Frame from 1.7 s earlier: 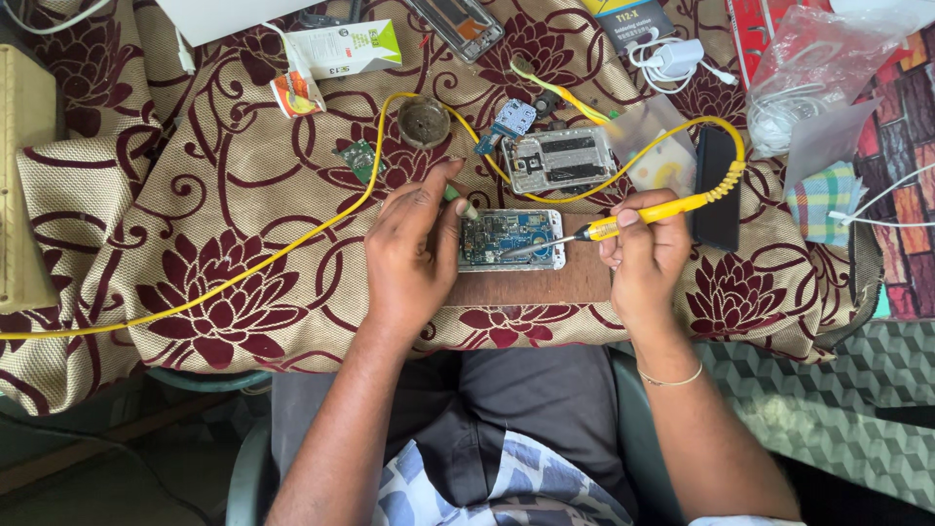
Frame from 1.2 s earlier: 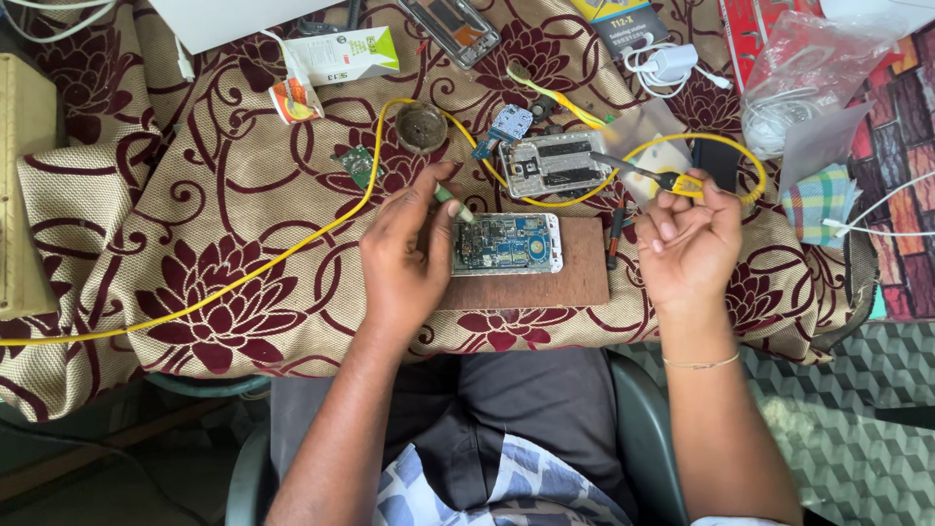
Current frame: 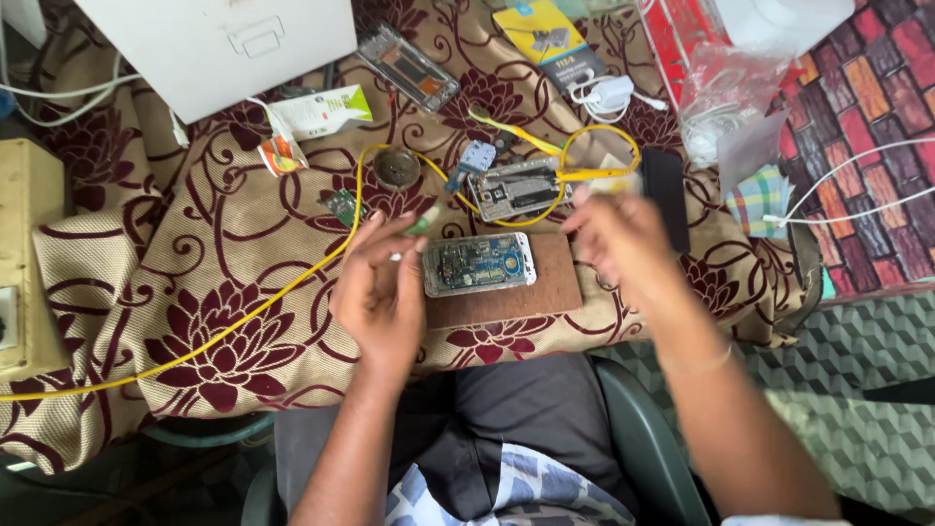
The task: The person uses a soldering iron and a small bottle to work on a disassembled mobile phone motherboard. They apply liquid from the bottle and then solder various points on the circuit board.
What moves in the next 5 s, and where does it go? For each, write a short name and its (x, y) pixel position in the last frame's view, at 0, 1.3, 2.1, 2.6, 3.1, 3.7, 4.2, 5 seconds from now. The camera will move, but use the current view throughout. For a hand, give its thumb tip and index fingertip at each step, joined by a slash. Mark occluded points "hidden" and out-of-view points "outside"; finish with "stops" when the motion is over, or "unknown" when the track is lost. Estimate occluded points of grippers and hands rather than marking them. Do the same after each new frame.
small green-handled screwdriver: (424, 221) (550, 230) (547, 229) (540, 223) (539, 211) (552, 228) (538, 245) (543, 200)
left hand: (420, 243)/(413, 239) (473, 284)/(450, 238) (471, 287)/(451, 242) (469, 292)/(452, 242) (469, 294)/(452, 249) stops
right hand: (581, 200)/(573, 237) (552, 240)/(564, 230) (550, 239)/(563, 228) (541, 234)/(560, 228) (537, 224)/(555, 221) (548, 233)/(554, 230) (540, 245)/(552, 257) (532, 215)/(530, 208)

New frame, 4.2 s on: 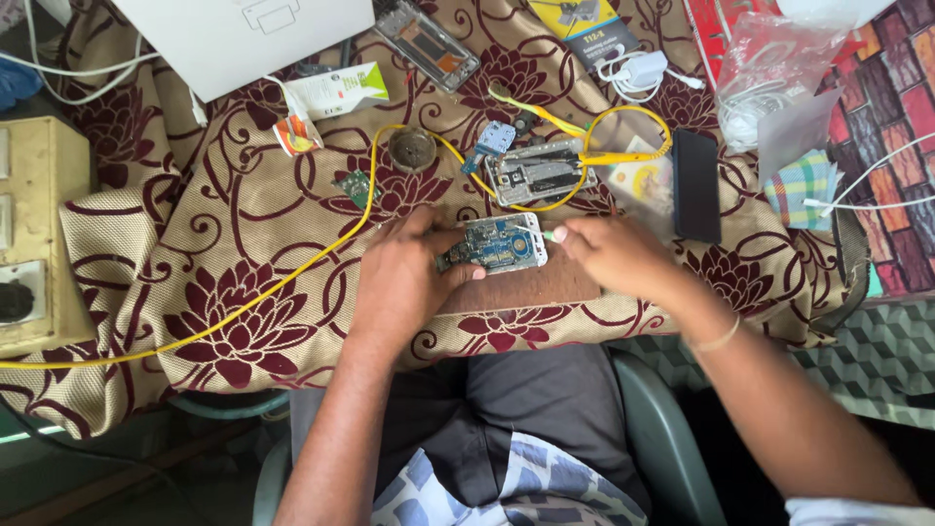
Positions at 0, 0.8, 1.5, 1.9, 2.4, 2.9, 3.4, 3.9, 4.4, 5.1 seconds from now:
small green-handled screwdriver: (557, 235) (564, 188) (571, 182) (592, 195) (606, 190) (552, 196) (548, 206) (542, 218) (549, 237) (597, 220)
white phone with blue motherboard: (491, 245) (491, 251) (491, 254) (497, 247) (502, 230) (492, 228) (489, 233) (487, 243) stops
left hand: (481, 278)/(461, 236) (485, 282)/(463, 240) (484, 286)/(463, 236) (484, 273)/(467, 224) (458, 230)/(452, 241) (476, 241)/(470, 226) (473, 249)/(470, 231) (474, 257)/(473, 238) stops
right hand: (559, 235)/(570, 248) (552, 203)/(551, 196) (543, 176)/(564, 178) (575, 202)/(583, 200) (596, 205)/(600, 195) (562, 216)/(561, 197) (561, 230)/(558, 211) (555, 241)/(552, 219) (554, 248)/(565, 244) (614, 240)/(637, 236)

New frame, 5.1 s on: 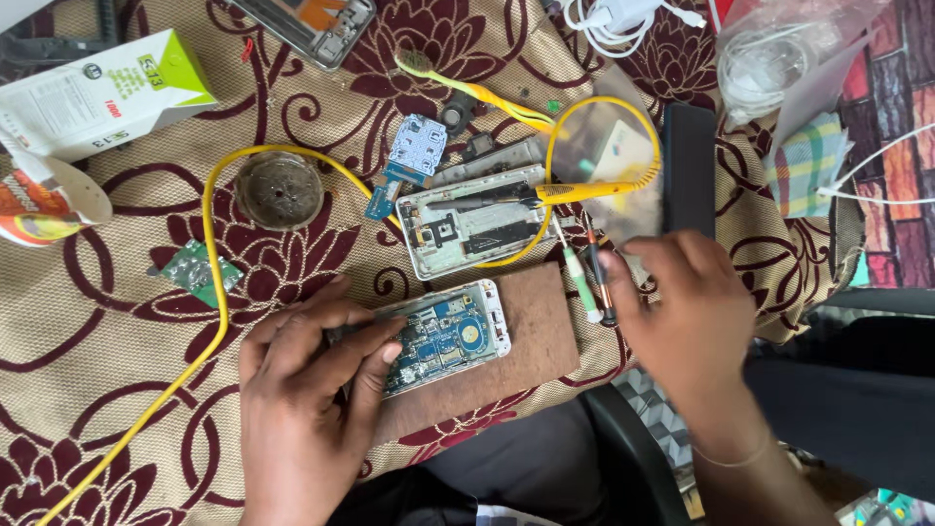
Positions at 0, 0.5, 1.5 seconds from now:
black and orange screwdriver: (600, 278) (622, 302) (526, 305)
left hand: (399, 351)/(395, 324) (435, 410)/(400, 327) (422, 410)/(404, 340)
right hand: (593, 263)/(623, 257) (614, 312)/(610, 285) (554, 328)/(524, 286)

